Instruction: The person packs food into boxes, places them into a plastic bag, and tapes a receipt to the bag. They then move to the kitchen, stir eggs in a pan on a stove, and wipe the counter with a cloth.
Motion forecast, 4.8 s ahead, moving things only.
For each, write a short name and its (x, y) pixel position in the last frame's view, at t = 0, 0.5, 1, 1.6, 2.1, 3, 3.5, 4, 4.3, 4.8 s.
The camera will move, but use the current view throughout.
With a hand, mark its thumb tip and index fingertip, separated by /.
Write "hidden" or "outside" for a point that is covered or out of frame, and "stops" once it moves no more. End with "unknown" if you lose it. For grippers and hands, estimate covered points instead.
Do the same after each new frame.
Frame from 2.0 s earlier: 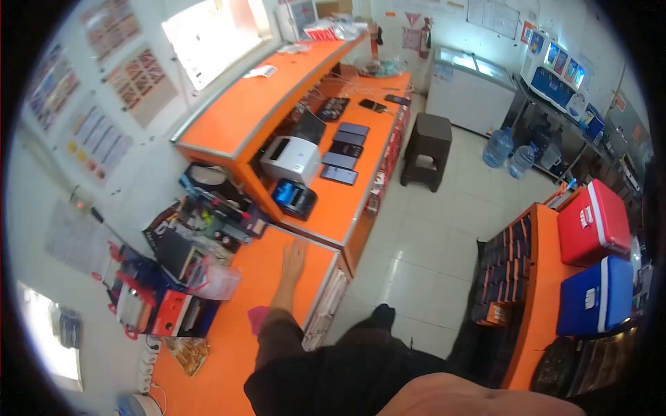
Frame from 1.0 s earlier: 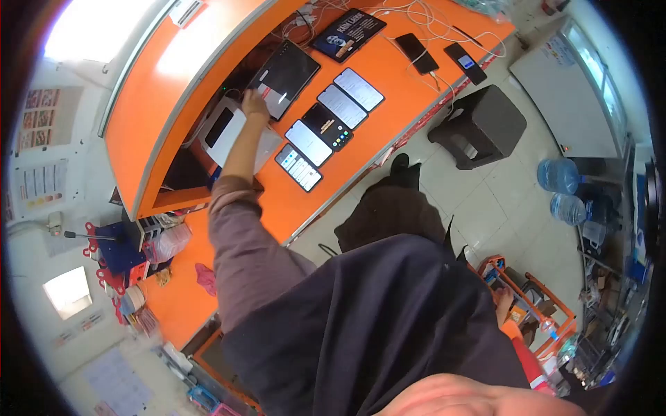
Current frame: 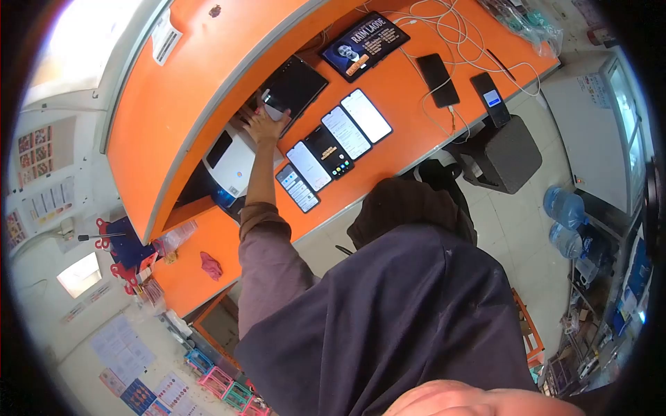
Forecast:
clear water bottle with blue lid: hidden hidden hidden (609, 334) (609, 334) (610, 331) (576, 383) (566, 403) (566, 411) (569, 414)
left hand: (290, 112)/(258, 91) (431, 81)/(430, 67) (559, 207)/(569, 213) (613, 230)/(626, 237) (617, 327)/(620, 336) (607, 338)/(613, 336) (575, 387)/(576, 388) (570, 409)/(569, 409) unknown
right hand: (488, 260)/(490, 254) (491, 261)/(486, 264) (454, 297)/(445, 300) (515, 299)/(508, 298) (552, 348)/(550, 346) (558, 373)/(556, 372) (572, 386)/(568, 393) (566, 405)/(565, 409) (568, 411)/(567, 414) unknown

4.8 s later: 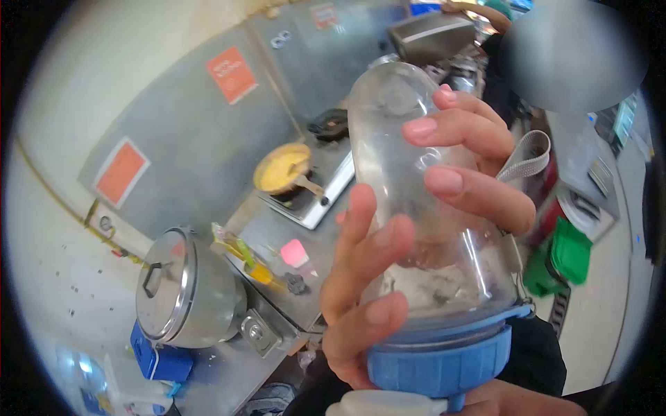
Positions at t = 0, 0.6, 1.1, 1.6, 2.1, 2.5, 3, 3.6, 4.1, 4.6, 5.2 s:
clear water bottle with blue lid: (429, 239) (467, 96) (322, 115) (269, 156) (275, 117) (300, 120) (333, 168) (327, 251) (312, 260) stops
slotted metal spatula: (295, 167) (295, 167) hidden hidden hidden hidden (285, 157) (301, 159) (308, 149) (287, 161) (302, 149)
left hand: (277, 281)/(289, 226) (551, 124)/(486, 36) (460, 144)/(330, 33) (290, 131)/(224, 127) (337, 91)/(296, 64) (308, 105)/(294, 96) (330, 147)/(301, 148) (330, 236)/(312, 239) (314, 248)/(300, 248) (314, 241)/(301, 245) (316, 181)/(305, 184)
right hand: (392, 221)/(428, 212) (438, 48)/(468, 22) (348, 69)/(378, 15) (320, 122)/(323, 113) (319, 152)/(315, 145) (318, 128)/(315, 122) (297, 148)/(300, 147) (317, 143)/(317, 141) (321, 134)/(321, 135) (296, 162)/(295, 162) (309, 132)/(311, 129)

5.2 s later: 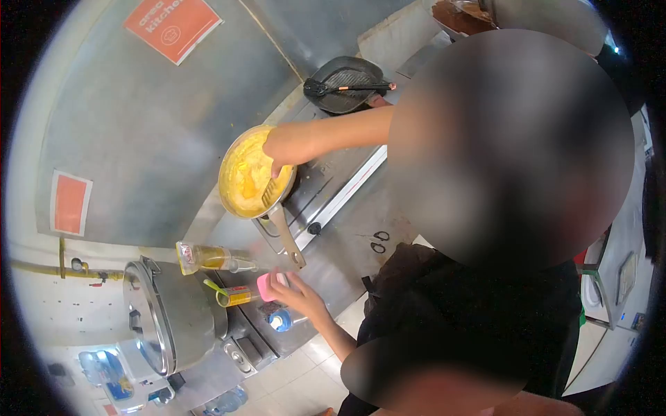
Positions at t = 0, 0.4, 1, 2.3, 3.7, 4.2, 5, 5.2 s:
slotted metal spatula: (272, 187) (262, 204) (241, 185) (249, 177) (252, 205) (230, 194) (276, 168) (281, 163)
left hand: (290, 274)/(273, 274) (298, 242)/(279, 241) (296, 247)/(276, 242) stops
right hand: (278, 177)/(286, 160) (274, 204)/(276, 193) (260, 199)/(260, 198) (269, 179)/(271, 179) (278, 201)/(284, 187) (244, 206)/(247, 206) (285, 145)/(282, 141) (305, 154)/(302, 153)

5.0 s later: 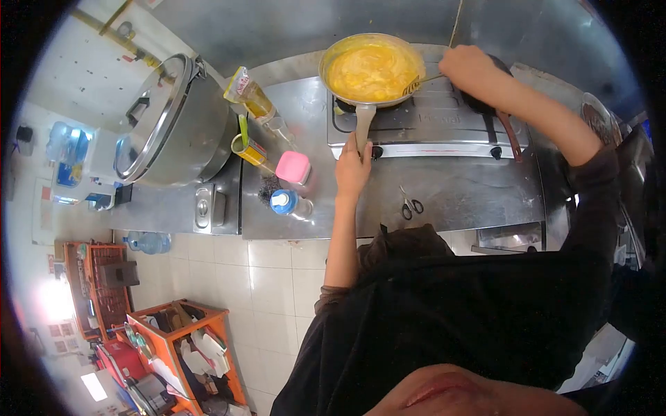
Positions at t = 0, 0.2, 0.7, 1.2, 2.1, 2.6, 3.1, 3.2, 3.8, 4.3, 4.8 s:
slotted metal spatula: (428, 79) (423, 80) (407, 60) (402, 48) (413, 88) (351, 69) (366, 51) (371, 53) (408, 68) (379, 92) (365, 65)
beige frying pan with eggs: (371, 71) (371, 70) (371, 69) (391, 67) (390, 70) (387, 71) (393, 69) (389, 71) (382, 69) (367, 67) (370, 68)
left hand: (370, 144)/(354, 133) (369, 145)/(353, 135) (368, 150)/(353, 133) (370, 152)/(358, 134) (373, 158)/(365, 139) (369, 160)/(364, 140) (375, 156)/(367, 140) (375, 157)/(366, 141) (376, 153)/(367, 145) stops
right hand: (453, 73)/(452, 67) (449, 93)/(445, 90) (431, 76)/(419, 60) (412, 61)/(405, 54) (436, 91)/(443, 82) (349, 87)/(356, 85) (340, 68)/(344, 61) (348, 54)/(351, 51) (424, 77)/(440, 85) (394, 112)/(395, 111) (374, 90)/(375, 89)

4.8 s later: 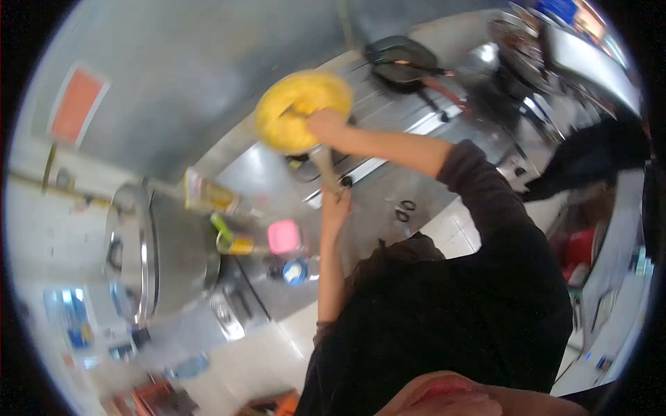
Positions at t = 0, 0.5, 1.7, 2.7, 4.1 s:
slotted metal spatula: (298, 112) (334, 130) hidden (348, 119) (317, 137)
beige frying pan with eggs: (304, 112) (311, 107) (316, 107) (318, 107) (296, 118)
right hand: (317, 130)/(317, 129) (364, 141)/(368, 138) (321, 150)/(319, 146) (364, 139)/(363, 136) (349, 128)/(351, 123)

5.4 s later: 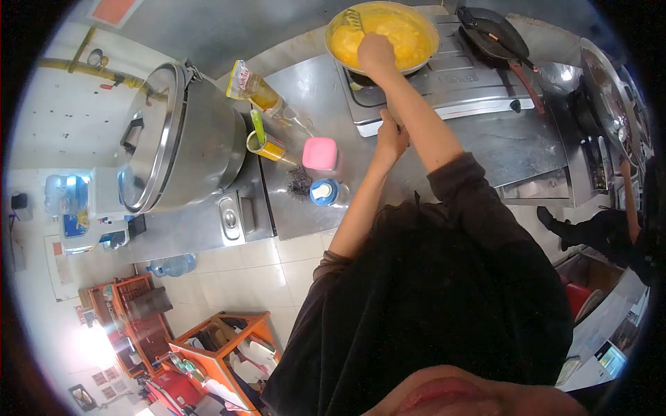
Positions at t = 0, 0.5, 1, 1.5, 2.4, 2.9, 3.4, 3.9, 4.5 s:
slotted metal spatula: (359, 27) (425, 23) (413, 21) (377, 13) (448, 46) (410, 32) (390, 55) (406, 65) (427, 80)
beige frying pan with eggs: (382, 38) (381, 38) (380, 36) (379, 35) (381, 36) (382, 36) (382, 36) (393, 34) (404, 36)
right hand: (360, 39)/(367, 46) (447, 37)/(451, 39) (435, 30)/(447, 41) (401, 11)/(409, 11) (492, 44)/(495, 42) (430, 48)/(430, 50) (422, 67)/(424, 67) (468, 69)/(472, 71) (420, 105)/(433, 83)

